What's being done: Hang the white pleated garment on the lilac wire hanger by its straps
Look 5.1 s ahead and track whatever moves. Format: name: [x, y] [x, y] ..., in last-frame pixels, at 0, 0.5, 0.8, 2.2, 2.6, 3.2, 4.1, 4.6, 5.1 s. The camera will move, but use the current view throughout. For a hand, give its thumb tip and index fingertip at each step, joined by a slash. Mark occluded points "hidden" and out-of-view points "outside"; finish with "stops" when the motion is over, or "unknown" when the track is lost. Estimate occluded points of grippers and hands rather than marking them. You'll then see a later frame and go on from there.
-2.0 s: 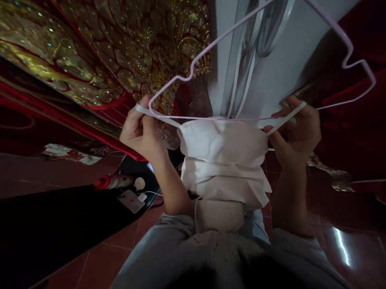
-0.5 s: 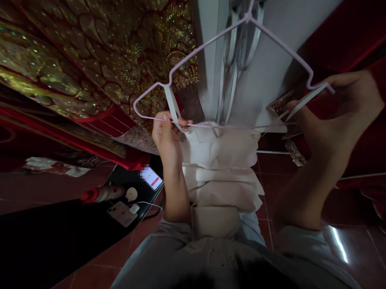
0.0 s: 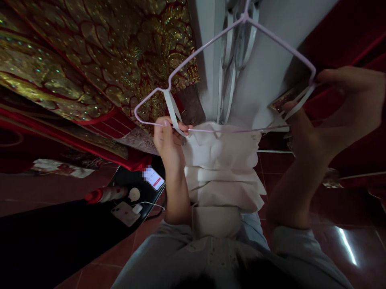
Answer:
lilac wire hanger: [238, 80] [237, 83] [237, 83] [234, 82] [240, 84] [241, 83] [237, 83] [231, 84] [239, 82]
left hand: [165, 115]/[173, 127] [178, 123]/[188, 132] [144, 114]/[145, 108] [175, 114]/[184, 127] [180, 128]/[179, 124] [173, 93]/[172, 104] [173, 115]/[177, 124] [168, 114]/[173, 124] [168, 115]/[179, 125]
right hand: [277, 115]/[319, 72] [229, 147]/[230, 131] [231, 140]/[231, 126] [324, 136]/[343, 120] [254, 130]/[249, 116] [258, 128]/[253, 111] [306, 109]/[340, 82] [311, 100]/[323, 85] [225, 146]/[221, 131]

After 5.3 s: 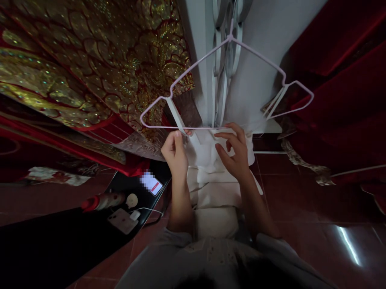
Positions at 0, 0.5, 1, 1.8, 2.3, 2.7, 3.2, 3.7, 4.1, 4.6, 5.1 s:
left hand: [178, 130]/[189, 136] [138, 119]/[138, 118] [169, 122]/[177, 132] [175, 123]/[179, 128] [161, 122]/[144, 104] [151, 114]/[148, 113] [167, 123]/[169, 123] [171, 122]/[172, 126] [173, 129]/[180, 131] [92, 117]/[119, 104] [159, 121]/[170, 122]
right hand: [217, 144]/[213, 138] [218, 141]/[213, 140] [259, 131]/[275, 109] [231, 136]/[234, 117] [235, 136]/[232, 126] [242, 138]/[234, 127] [304, 113]/[327, 100] [269, 104]/[277, 87] [220, 147]/[218, 129] [222, 142]/[221, 127] unknown

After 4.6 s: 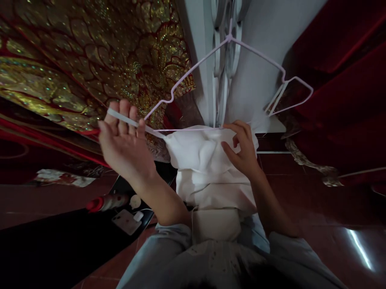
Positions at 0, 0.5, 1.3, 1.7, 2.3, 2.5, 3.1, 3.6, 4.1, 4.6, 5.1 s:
lilac wire hanger: [228, 90] [223, 89] [223, 88] [225, 89] [225, 90] [226, 90] [219, 89] [224, 89] [229, 89] [224, 88] [225, 88]
white pleated garment with straps: [213, 175] [219, 175] [221, 174] [220, 174] [220, 174] [219, 174] [218, 173] [222, 175] [220, 174] [214, 174] [215, 174]
left hand: [93, 120]/[119, 106] [159, 122]/[170, 123] [159, 122]/[170, 124] [147, 138]/[139, 130] [134, 134]/[109, 126] [141, 121]/[129, 111] [143, 118]/[148, 117] [148, 121]/[163, 132] [155, 123]/[170, 132] [162, 127]/[178, 126] [152, 126]/[156, 122]

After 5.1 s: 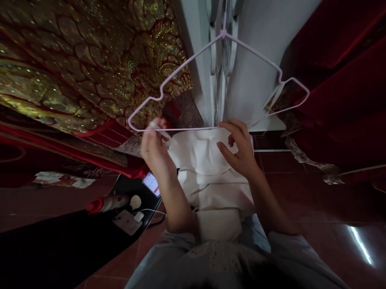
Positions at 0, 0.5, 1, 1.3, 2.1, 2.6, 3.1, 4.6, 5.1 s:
lilac wire hanger: [222, 87] [221, 88] [220, 87] [228, 85] [226, 88] [219, 87] [227, 92] [223, 95] [220, 95]
white pleated garment with straps: [213, 175] [218, 174] [220, 173] [218, 175] [211, 178] [215, 176] [221, 185] [217, 186] [217, 186]
left hand: [148, 127]/[152, 123] [154, 124]/[168, 131] [152, 122]/[168, 131] [167, 125]/[179, 129] [153, 96]/[152, 100] [150, 119]/[162, 129] [149, 120]/[161, 132] [163, 126]/[177, 134] [115, 119]/[124, 115]
right hand: [220, 143]/[218, 127] [242, 130]/[243, 133] [326, 105]/[333, 91] [235, 139]/[247, 112] [238, 135]/[249, 111] [267, 127]/[271, 105] [331, 108]/[338, 98] [219, 142]/[214, 127] [217, 146]/[211, 130]

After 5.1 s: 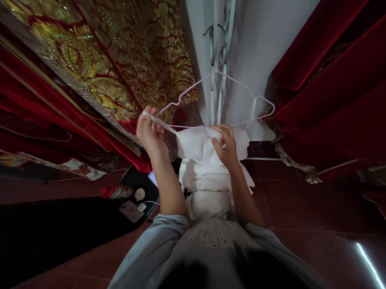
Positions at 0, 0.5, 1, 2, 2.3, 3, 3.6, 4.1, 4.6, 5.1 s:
left hand: [149, 113]/[154, 112] [175, 115]/[180, 128] [176, 114]/[178, 128] [180, 112]/[174, 110] [170, 109]/[169, 116] [167, 119]/[172, 127] [166, 119]/[172, 127] [169, 120]/[173, 129] [180, 124]/[185, 129] [145, 117]/[148, 112]
right hand: [213, 139]/[210, 127] [237, 132]/[242, 118] [276, 110]/[281, 95] [219, 135]/[217, 129] [221, 135]/[219, 129] [273, 113]/[281, 100] [255, 111]/[257, 102] [257, 108]/[257, 98] [213, 141]/[213, 129] [213, 138]/[212, 127]

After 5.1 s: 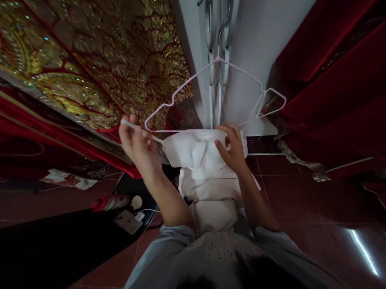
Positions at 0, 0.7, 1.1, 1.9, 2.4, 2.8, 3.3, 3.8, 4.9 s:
white pleated garment with straps: [210, 173] [218, 175] [221, 172] [213, 174] [213, 174] [219, 174] [219, 172] [218, 172] [213, 173]
left hand: [130, 122]/[133, 115] [173, 123]/[180, 133] [174, 123]/[180, 133] [149, 131]/[146, 128] [176, 108]/[169, 112] [171, 120]/[174, 124] [169, 121]/[172, 126] [171, 121]/[174, 127] [144, 117]/[138, 106]
right hand: [215, 141]/[213, 128] [251, 110]/[249, 111] [311, 113]/[303, 109] [238, 129]/[236, 130] [240, 130]/[236, 132] [257, 124]/[251, 129] [308, 100]/[304, 104] [258, 105]/[252, 106] [222, 139]/[218, 128]

